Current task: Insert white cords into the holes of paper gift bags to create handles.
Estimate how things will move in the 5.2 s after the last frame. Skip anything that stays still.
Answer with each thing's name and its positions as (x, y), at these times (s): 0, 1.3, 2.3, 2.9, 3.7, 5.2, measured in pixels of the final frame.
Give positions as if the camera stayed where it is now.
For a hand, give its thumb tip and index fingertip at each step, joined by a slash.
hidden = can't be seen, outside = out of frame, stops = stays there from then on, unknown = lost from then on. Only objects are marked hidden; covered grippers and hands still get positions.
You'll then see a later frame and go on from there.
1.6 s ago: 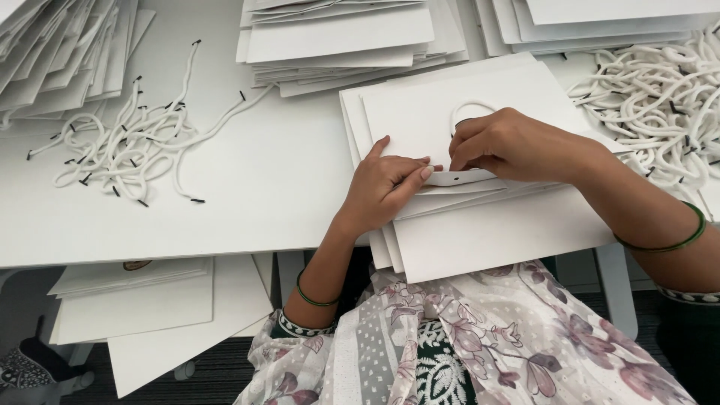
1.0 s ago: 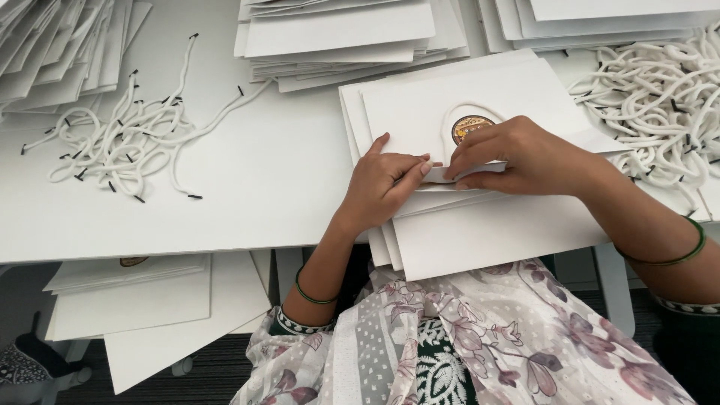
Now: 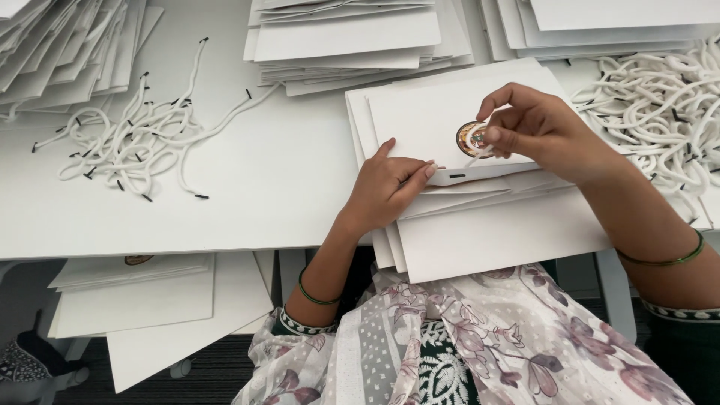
white cord with black tips: (486, 146) (487, 113) (488, 118) (490, 116) (494, 122) (519, 125)
left hand: (429, 167)/(432, 174) (428, 171)/(432, 176) (424, 162)/(423, 181) (424, 162)/(425, 173) (425, 161)/(425, 170) (510, 205)/(465, 171)
right hand: (498, 127)/(489, 117) (558, 141)/(549, 136) (572, 170)/(554, 132) (562, 164)/(544, 157) (542, 160)/(529, 143) (507, 165)/(532, 150)

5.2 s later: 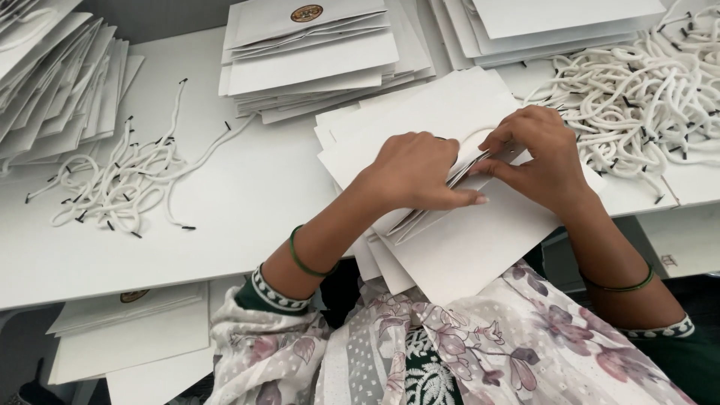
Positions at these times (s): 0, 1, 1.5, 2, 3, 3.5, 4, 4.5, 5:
white paper gift bag with round logo: (464, 182) (469, 166) (469, 165) (468, 164) (466, 163) (470, 164) stops
white cord with black tips: hidden hidden (591, 57) (627, 32) (481, 153) (486, 146) (492, 152) (488, 182) (485, 190)
left hand: (479, 207)/(436, 180) (452, 131)/(445, 135) (453, 128)/(445, 132) (452, 130)/(449, 134) (452, 128)/(455, 130) (456, 131)/(458, 134) (462, 138)/(456, 142) stops
right hand: (474, 169)/(494, 153) (617, 112)/(591, 117) (616, 77)/(605, 61) (656, 100)/(613, 91) (523, 174)/(510, 168) (461, 222)/(467, 215) (454, 221)/(457, 214) (456, 177)/(453, 168) (455, 176)/(453, 174)

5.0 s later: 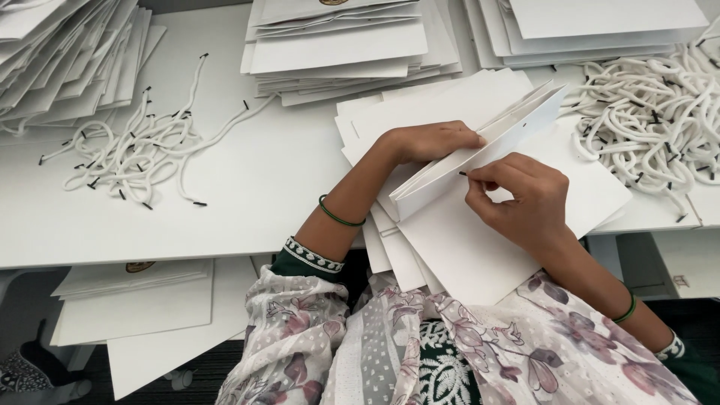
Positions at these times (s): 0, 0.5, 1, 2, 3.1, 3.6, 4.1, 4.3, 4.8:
white cord with black tips: (502, 194) (496, 194) (494, 190) (492, 182) (524, 167) (577, 142) (602, 130) (557, 162) (513, 192)
left hand: (483, 140)/(475, 146) (474, 139)/(482, 146) (474, 137)/(478, 149) (475, 136)/(473, 143) (476, 133)/(469, 136) (475, 131)/(466, 134) (473, 135)/(464, 136) (473, 136)/(467, 137) (473, 142)/(471, 145)
right hand: (472, 176)/(471, 175) (459, 178)/(459, 172) (465, 169)/(458, 168) (460, 183)/(453, 160) (556, 166)/(537, 185) unknown

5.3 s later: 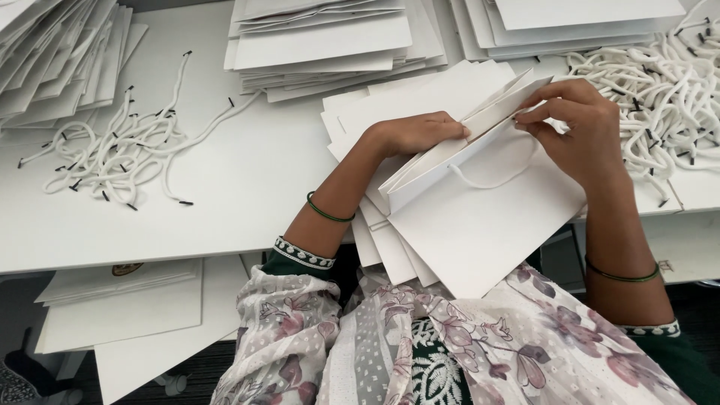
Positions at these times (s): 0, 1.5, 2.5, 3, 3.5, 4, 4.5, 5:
white paper gift bag with round logo: (477, 163) (480, 166) (502, 132) (507, 133) outside outside outside outside
white cord with black tips: (504, 182) (537, 182) (504, 115) (549, 86) (592, 21) outside outside outside
left hand: (467, 131)/(459, 135) (465, 130)/(454, 133) (447, 89)/(445, 103) (483, 131)/(479, 128) (358, 15)/(393, 38) (374, 31)/(402, 57) (400, 40)/(407, 69) (448, 201)/(473, 136)
right hand: (520, 120)/(526, 117) (574, 108)/(565, 122) (687, 83)/(701, 64) (581, 112)/(578, 102) outside outside/(612, 2) outside (600, 77)/(601, 55)

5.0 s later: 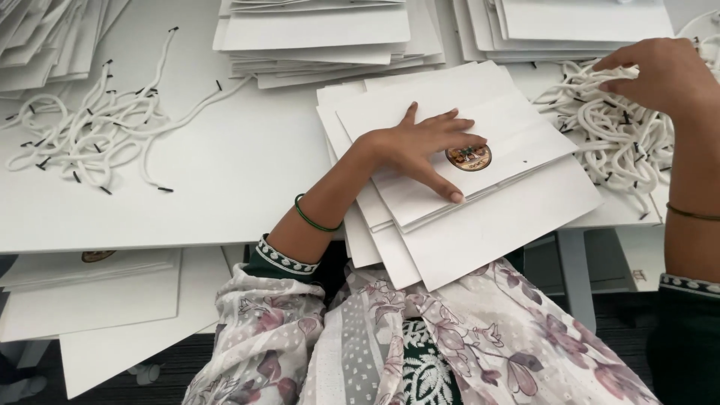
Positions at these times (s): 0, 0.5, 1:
left hand: (453, 208)/(479, 143) (451, 230)/(481, 146) (451, 232)/(485, 154)

